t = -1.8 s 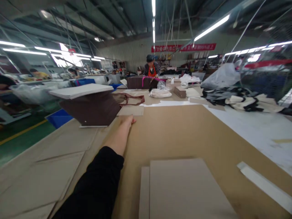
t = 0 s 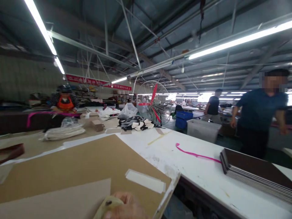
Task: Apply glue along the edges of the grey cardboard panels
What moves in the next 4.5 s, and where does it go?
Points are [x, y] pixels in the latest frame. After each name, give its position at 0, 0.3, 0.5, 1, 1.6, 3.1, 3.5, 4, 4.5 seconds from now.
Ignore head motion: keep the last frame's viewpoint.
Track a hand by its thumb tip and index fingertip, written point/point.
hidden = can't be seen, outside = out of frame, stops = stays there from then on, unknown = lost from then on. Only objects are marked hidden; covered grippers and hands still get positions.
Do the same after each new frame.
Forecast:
glue bottle with green nozzle: [108, 208] [101, 212] [97, 215] outside outside outside outside outside [83, 206]

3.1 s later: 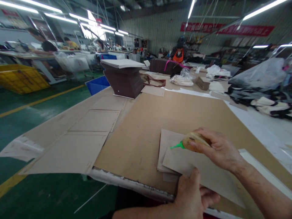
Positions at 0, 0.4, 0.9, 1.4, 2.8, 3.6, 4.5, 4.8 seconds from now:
grey cardboard panel: [200, 165] [198, 164] [199, 164] [193, 167] [189, 167] [189, 165] [193, 165] [192, 165]
glue bottle with green nozzle: [195, 142] [195, 129] [205, 132] [226, 143] hidden [260, 160] [288, 196] outside
left hand: [193, 170]/[199, 173] [193, 169]/[200, 173] [194, 170]/[199, 173] [192, 176]/[194, 179] [193, 177]/[194, 178] [196, 178]/[195, 177] stops
right hand: [190, 142]/[189, 142] [191, 128]/[191, 128] [199, 131]/[201, 133] [220, 139]/[221, 141] unknown

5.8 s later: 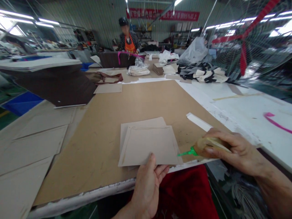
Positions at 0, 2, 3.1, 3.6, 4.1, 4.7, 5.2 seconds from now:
grey cardboard panel: [151, 145] [102, 100] stops
grey cardboard panel: [142, 123] [142, 123] [145, 137] [142, 124] [124, 103] [130, 141] [132, 161]
glue bottle with green nozzle: [209, 147] hidden hidden [201, 140] [191, 133] [178, 131] [187, 117]
left hand: [155, 155]/[157, 152] [104, 100]/[104, 102] [129, 134]/[126, 128] [115, 117]/[113, 119] [124, 129]/[114, 129] [146, 152]/[146, 145] [147, 165]/[147, 162]

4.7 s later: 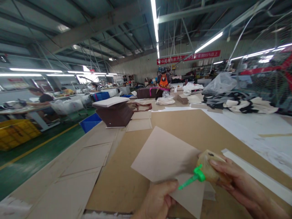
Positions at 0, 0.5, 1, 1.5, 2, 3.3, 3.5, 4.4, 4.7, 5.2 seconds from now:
grey cardboard panel: [171, 165] [171, 190] [196, 192] [198, 191] [201, 196] [199, 192] [198, 191] [188, 190] [186, 189] [183, 188]
glue bottle with green nozzle: [214, 168] [223, 153] [178, 168] [175, 172] [172, 181] [175, 152] [175, 149] [180, 149] [202, 150] [210, 151]
left hand: [180, 183]/[179, 175] [180, 201]/[179, 198] [194, 200]/[201, 198] [194, 200]/[203, 199] [197, 197]/[201, 199] [191, 198]/[205, 202] [191, 197]/[205, 203] [193, 195]/[201, 202] stops
right hand: [209, 162]/[208, 165] [219, 149]/[221, 151] [175, 167]/[175, 163] [169, 174]/[171, 175] [167, 182]/[170, 185] [172, 150]/[173, 150] [171, 149]/[173, 148] [176, 148]/[179, 150] [197, 148]/[203, 152] [204, 150]/[210, 154]

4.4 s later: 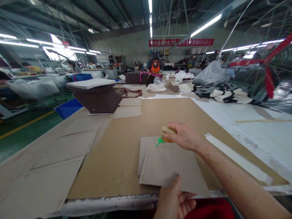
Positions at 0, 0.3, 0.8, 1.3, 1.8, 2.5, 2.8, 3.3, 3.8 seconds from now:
grey cardboard panel: [172, 168] [171, 168] [170, 167] [170, 167] [165, 166] [159, 162] stops
glue bottle with green nozzle: [169, 134] [189, 135] [197, 136] [208, 138] [213, 149] [204, 149] [209, 156] [212, 157] [224, 174]
left hand: [178, 174]/[184, 178] [179, 175]/[184, 178] [179, 174]/[184, 178] [180, 175]/[184, 178] [177, 175]/[177, 174] [168, 171]/[170, 170] stops
right hand: [165, 134]/[168, 136] [185, 133]/[190, 137] [191, 135]/[196, 138] [201, 137]/[204, 138] [207, 149]/[206, 149] [197, 148]/[196, 149] [201, 155]/[200, 155] [207, 160]/[204, 159] [218, 172]/[214, 171]

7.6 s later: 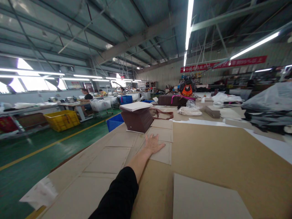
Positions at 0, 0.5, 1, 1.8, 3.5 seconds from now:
grey cardboard panel: [208, 201] [208, 201] outside [239, 218] hidden
left hand: [163, 144]/[160, 137] [162, 141]/[160, 134] outside/[186, 173] [186, 176]/[176, 166] unknown

